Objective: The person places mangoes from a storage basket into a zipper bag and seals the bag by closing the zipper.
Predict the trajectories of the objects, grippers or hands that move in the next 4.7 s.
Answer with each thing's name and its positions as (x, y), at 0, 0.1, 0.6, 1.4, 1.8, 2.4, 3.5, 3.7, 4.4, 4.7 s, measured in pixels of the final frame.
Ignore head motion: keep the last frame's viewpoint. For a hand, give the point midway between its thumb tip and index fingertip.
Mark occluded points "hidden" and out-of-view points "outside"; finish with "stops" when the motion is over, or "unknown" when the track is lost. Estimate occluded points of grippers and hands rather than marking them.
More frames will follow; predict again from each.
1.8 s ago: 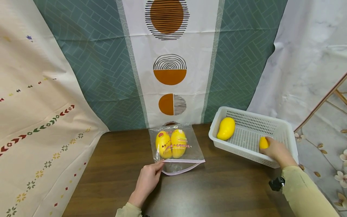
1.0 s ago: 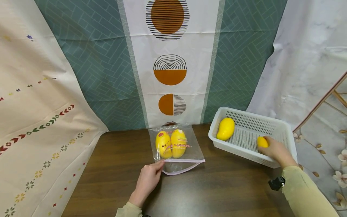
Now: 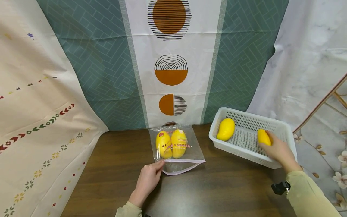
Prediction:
small yellow mango: (264, 138) (264, 138) (264, 137) (258, 136) (251, 136) (231, 145) (199, 175) (196, 176) (189, 169) (190, 166)
right hand: (263, 136) (263, 136) (262, 135) (256, 133) (250, 134) (230, 144) (197, 175) (193, 176) (186, 172) (186, 169)

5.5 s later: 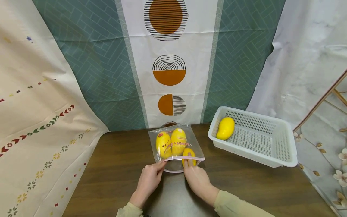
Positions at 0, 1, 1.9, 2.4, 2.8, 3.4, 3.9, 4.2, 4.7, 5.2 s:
small yellow mango: (189, 157) (190, 151) (192, 144) (191, 141) (190, 142) (189, 145) stops
right hand: (186, 162) (184, 165) (179, 164) (179, 162) (179, 165) (183, 176) (187, 172) (192, 166) (200, 159) (206, 153)

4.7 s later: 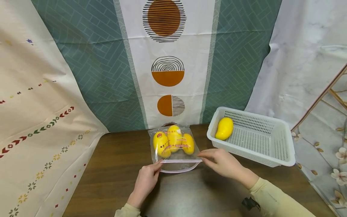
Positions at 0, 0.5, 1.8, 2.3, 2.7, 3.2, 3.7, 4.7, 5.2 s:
right hand: (198, 158) (204, 153) (215, 136) (221, 129) (224, 127) (230, 126) (227, 127) (225, 124) (225, 122)

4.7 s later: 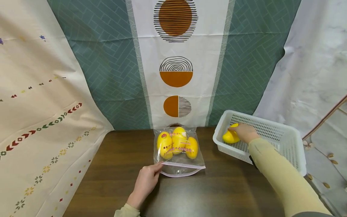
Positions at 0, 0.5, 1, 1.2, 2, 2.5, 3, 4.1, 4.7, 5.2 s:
large yellow mango: (232, 134) (230, 134) (230, 134) (230, 135) (231, 136) (231, 136) (231, 137) (232, 139) (235, 140) (237, 138)
right hand: (232, 128) (232, 126) (228, 129) (230, 127) (234, 134) (234, 136) (234, 136) (236, 140) (238, 142) (239, 141)

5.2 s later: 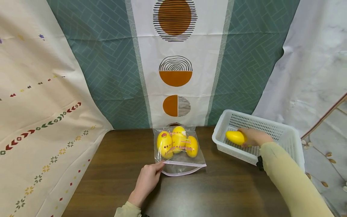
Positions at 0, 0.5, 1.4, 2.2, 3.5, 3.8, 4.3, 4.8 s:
large yellow mango: (236, 137) (238, 135) (237, 133) (226, 139) (212, 153) (207, 157) (199, 166) (192, 174)
right hand: (238, 140) (239, 137) (236, 135) (225, 141) (211, 155) (206, 159) (199, 168) (191, 176)

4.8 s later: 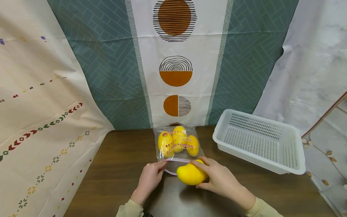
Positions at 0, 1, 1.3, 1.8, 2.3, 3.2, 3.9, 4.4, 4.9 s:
large yellow mango: (192, 173) (180, 179) (180, 178) (181, 174) (181, 171) (182, 162) (181, 157) (181, 156) (179, 155)
left hand: (165, 165) (166, 165) (166, 165) (166, 166) (166, 167) (165, 168) (164, 170) (162, 173) (161, 172)
right hand: (192, 175) (180, 180) (179, 180) (181, 175) (182, 172) (184, 163) (182, 160) (181, 175) (180, 174)

